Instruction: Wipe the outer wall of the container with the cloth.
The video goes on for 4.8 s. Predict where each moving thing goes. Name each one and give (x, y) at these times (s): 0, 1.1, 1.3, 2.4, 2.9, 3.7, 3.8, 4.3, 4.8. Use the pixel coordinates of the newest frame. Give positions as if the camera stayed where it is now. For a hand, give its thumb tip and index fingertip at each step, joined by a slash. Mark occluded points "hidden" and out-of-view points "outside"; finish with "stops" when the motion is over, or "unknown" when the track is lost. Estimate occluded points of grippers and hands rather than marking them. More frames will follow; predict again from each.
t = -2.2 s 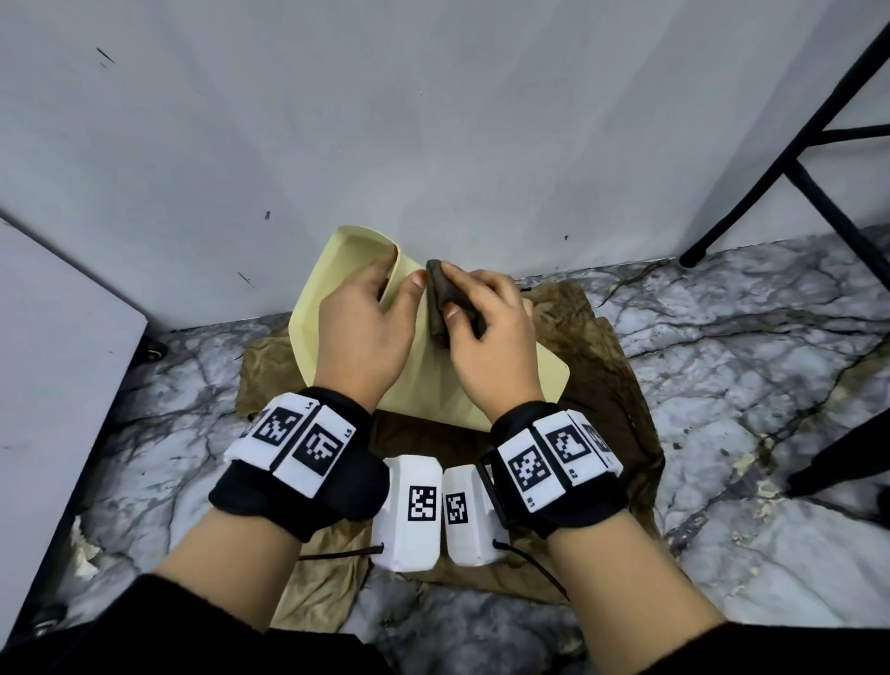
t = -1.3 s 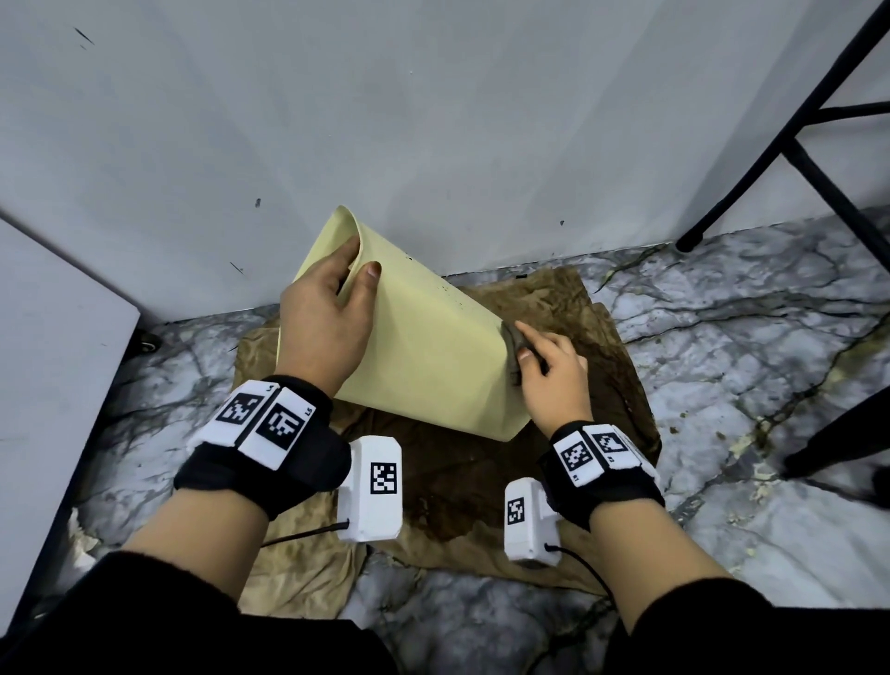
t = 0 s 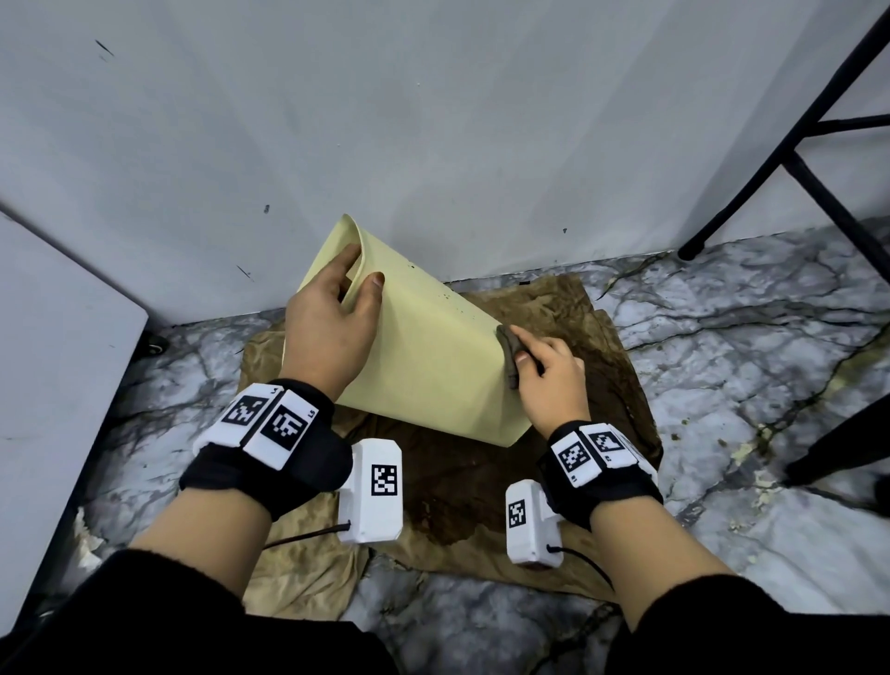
pale yellow plastic bin: (414, 338) (416, 314) (415, 324) (414, 338) (418, 343) (420, 338) (420, 341) (426, 341) (429, 333)
dark grey wiping cloth: (509, 353) (427, 318) (465, 342) (406, 320) (498, 359) (412, 325) (442, 335) (519, 374) (480, 343)
left hand: (372, 272)/(353, 237) (412, 313)/(408, 271) (403, 312)/(396, 269) (382, 303)/(388, 270) (375, 306)/(373, 270) (383, 303)/(376, 267) (382, 304)/(378, 267) (401, 312)/(401, 270) (411, 298)/(416, 274)
right hand: (523, 349)/(510, 323) (442, 322)/(428, 287) (474, 342)/(463, 311) (419, 324)/(396, 291) (507, 359)/(495, 333) (432, 328)/(415, 292) (461, 337)/(445, 306) (530, 376)/(521, 349) (491, 343)/(483, 312)

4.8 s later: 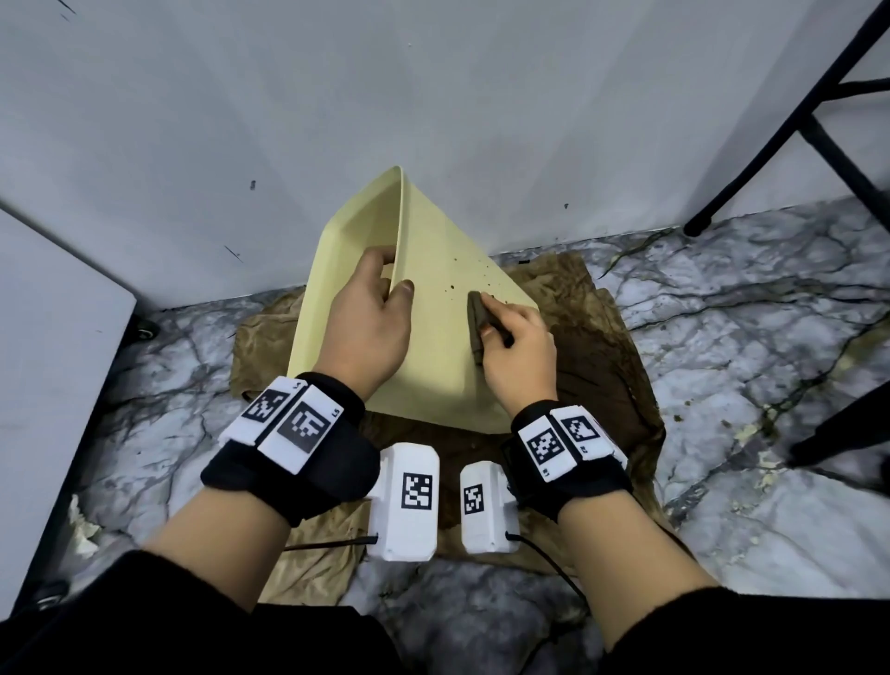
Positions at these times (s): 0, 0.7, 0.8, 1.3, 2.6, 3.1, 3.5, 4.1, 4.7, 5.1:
dark grey wiping cloth: (477, 323) (486, 329) (512, 340) (449, 312) (430, 309) (488, 313) (543, 340) (410, 292) (517, 331) (476, 311)
left hand: (403, 276)/(408, 250) (385, 295)/(387, 269) (382, 294)/(381, 268) (377, 293)/(376, 268) (382, 275)/(382, 264) (383, 279)/(381, 265) (388, 276)/(387, 263) (381, 276)/(379, 262) (381, 275)/(379, 253) (377, 253)/(374, 244)
right hand: (489, 323)/(480, 291) (497, 333)/(486, 304) (523, 341)/(516, 315) (465, 321)/(457, 288) (442, 316)/(433, 278) (495, 314)/(490, 286) (547, 340)/(548, 318) (427, 301)/(413, 262) (529, 335)/(523, 306) (490, 320)/(484, 284)

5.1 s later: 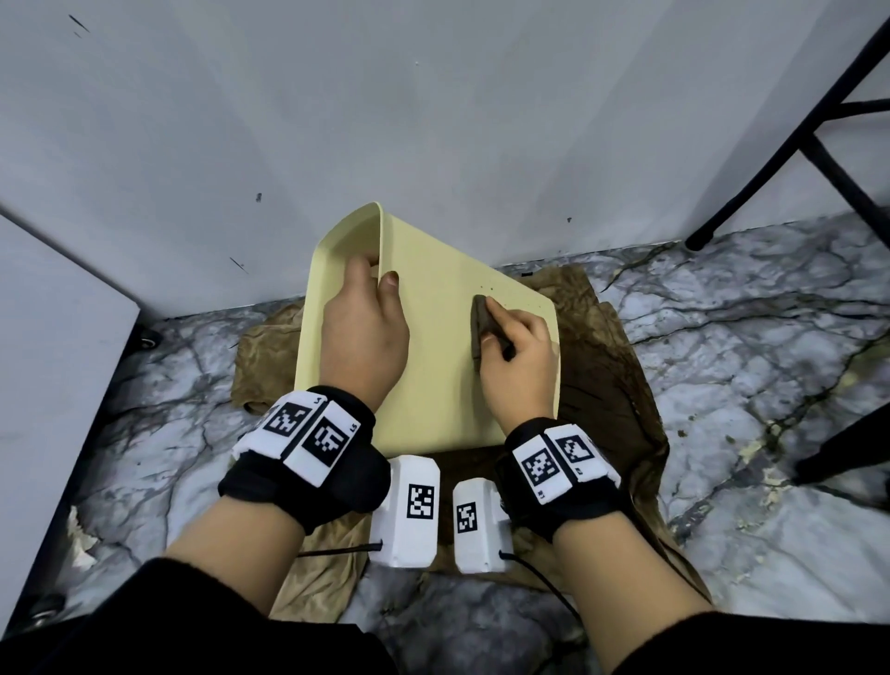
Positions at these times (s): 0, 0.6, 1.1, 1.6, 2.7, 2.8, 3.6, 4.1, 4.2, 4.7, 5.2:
pale yellow plastic bin: (424, 338) (435, 350) (440, 350) (432, 352) (432, 351) (435, 350) (429, 346) (439, 338) (436, 343) (439, 344) (442, 349)
dark grey wiping cloth: (481, 327) (459, 297) (561, 337) (431, 301) (527, 308) (547, 318) (445, 280) (482, 288) (471, 293) (486, 288) (581, 325)
left hand: (384, 271)/(381, 262) (395, 292)/(390, 271) (387, 297)/(383, 278) (387, 300)/(379, 280) (396, 290)/(392, 258) (397, 290)/(395, 258) (402, 282)/(396, 251) (413, 268)/(419, 240) (409, 264)/(415, 238) (407, 268)/(404, 239) (395, 270)/(395, 248)
right hand: (495, 336)/(489, 300) (470, 308)/(460, 271) (566, 341)/(567, 313) (441, 314)/(431, 272) (537, 316)/(536, 282) (549, 322)/(551, 291) (456, 288)/(448, 244) (491, 302)/(491, 257) (482, 304)/(482, 259) (500, 296)/(493, 256) (580, 334)/(583, 299)

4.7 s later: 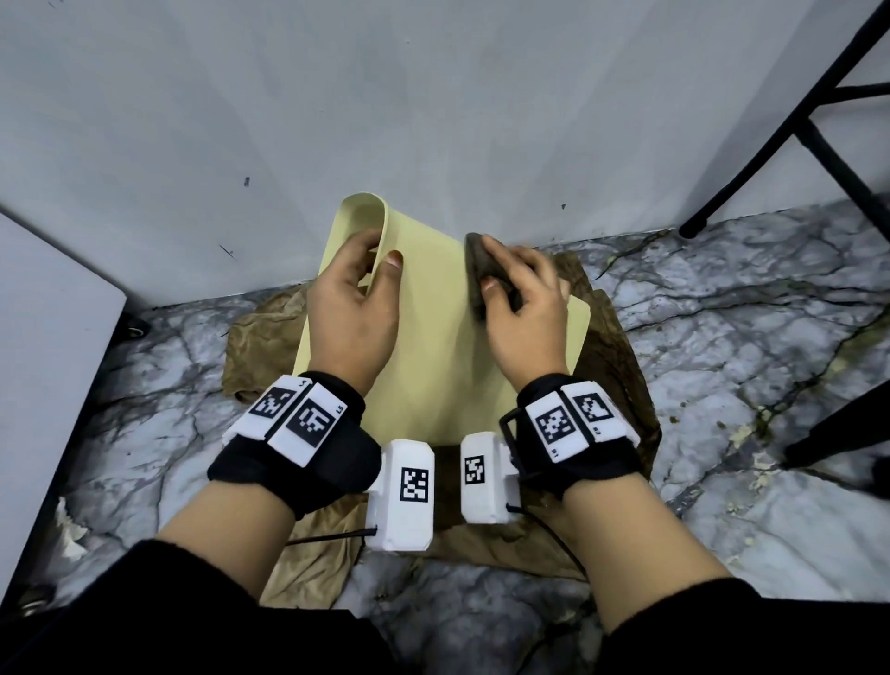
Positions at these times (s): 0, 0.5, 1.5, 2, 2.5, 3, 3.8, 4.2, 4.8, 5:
pale yellow plastic bin: (431, 327) (434, 332) (417, 315) (420, 313) (420, 313) (420, 314) (426, 316) (415, 307) (403, 309) (405, 308)
dark grey wiping cloth: (478, 271) (574, 310) (430, 237) (477, 288) (556, 320) (418, 259) (552, 333) (427, 269) (532, 319) (516, 314)
left hand: (398, 249)/(395, 220) (386, 251)/(386, 229) (414, 251)/(403, 214) (399, 234)/(386, 204) (376, 236)/(377, 203) (389, 243)/(402, 216) (384, 242)/(395, 211) (396, 248)/(397, 217) (344, 251)/(348, 224) (347, 252)/(350, 224)
right hand: (493, 280)/(486, 238) (574, 319)/(576, 284) (444, 250)/(429, 200) (490, 293)/(480, 255) (566, 322)/(560, 294) (441, 264)/(422, 225) (559, 321)/(555, 300) (443, 269)/(427, 230) (541, 315)/(536, 292) (525, 308)/(517, 283)

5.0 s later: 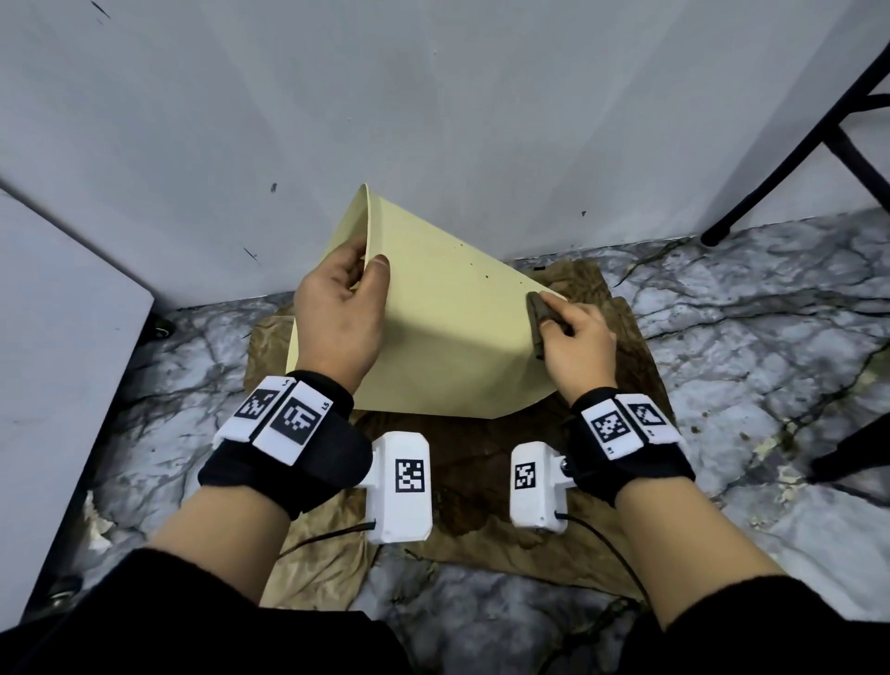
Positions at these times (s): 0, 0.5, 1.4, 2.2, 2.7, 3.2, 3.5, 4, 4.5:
pale yellow plastic bin: (431, 313) (422, 317) (442, 311) (437, 313) (437, 309) (440, 291) (446, 301) (459, 304) (454, 305)
dark grey wiping cloth: (538, 320) (418, 268) (558, 315) (438, 271) (539, 310) (516, 295) (453, 259) (574, 311) (562, 313)
left hand: (377, 258)/(379, 231) (397, 258)/(396, 223) (398, 251)/(401, 215) (400, 253)/(401, 213) (396, 245)/(392, 195) (408, 231)/(404, 192) (431, 259)/(425, 210) (400, 257)/(394, 212) (405, 242)/(397, 200)
right hand: (548, 315)/(540, 290) (433, 266)/(416, 227) (557, 313)/(553, 288) (452, 268)/(437, 230) (545, 306)/(538, 277) (523, 294)/(521, 258) (465, 265)/(456, 220) (578, 313)/(577, 281) (572, 318)/(572, 287)

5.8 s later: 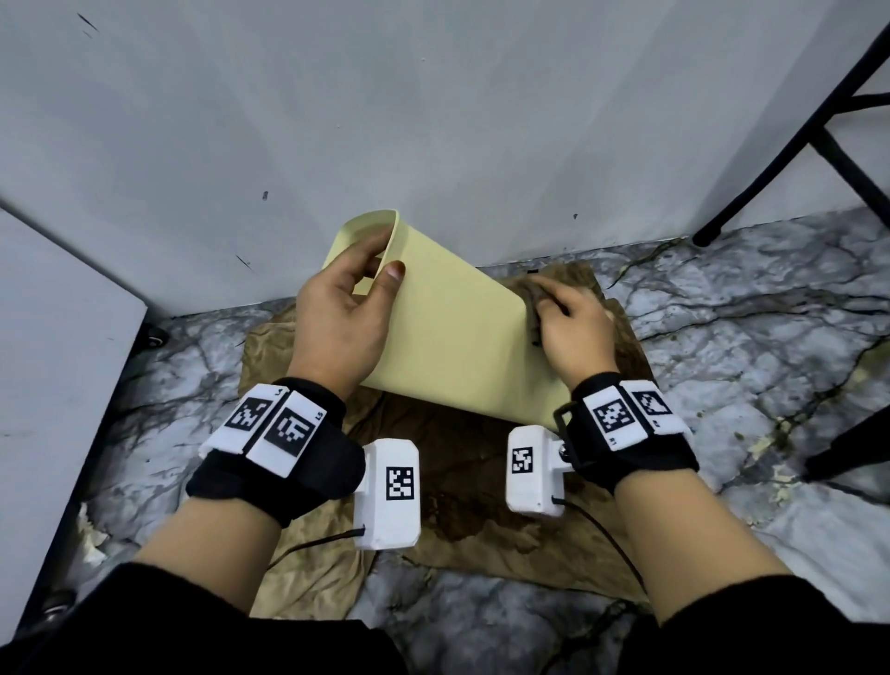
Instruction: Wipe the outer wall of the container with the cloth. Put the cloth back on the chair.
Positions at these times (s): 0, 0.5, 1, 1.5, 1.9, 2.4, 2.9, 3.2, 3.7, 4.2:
pale yellow plastic bin: (442, 323) (435, 318) (445, 325) (463, 313) (482, 336) (501, 350) (499, 358) (500, 362) (439, 315) (438, 324)
dark grey wiping cloth: (530, 306) (500, 290) (562, 334) (536, 274) (579, 306) (602, 343) (608, 351) (619, 363) (544, 358) (538, 365)
left hand: (394, 263)/(389, 219) (401, 260)/(397, 220) (430, 265)/(428, 228) (494, 289)/(508, 255) (527, 327)/(546, 294) (460, 315)/(459, 325) (424, 335)/(386, 344) (420, 350)/(408, 356) (369, 334)/(369, 322) (366, 343)/(361, 339)
right hand: (541, 294)/(528, 271) (507, 278)/(492, 248) (563, 320)/(544, 299) (537, 231)/(520, 201) (555, 249)/(538, 235) (595, 282)/(585, 293) (590, 301)/(579, 282) (597, 320)/(579, 314) (531, 317)/(524, 279) (521, 328)/(531, 288)

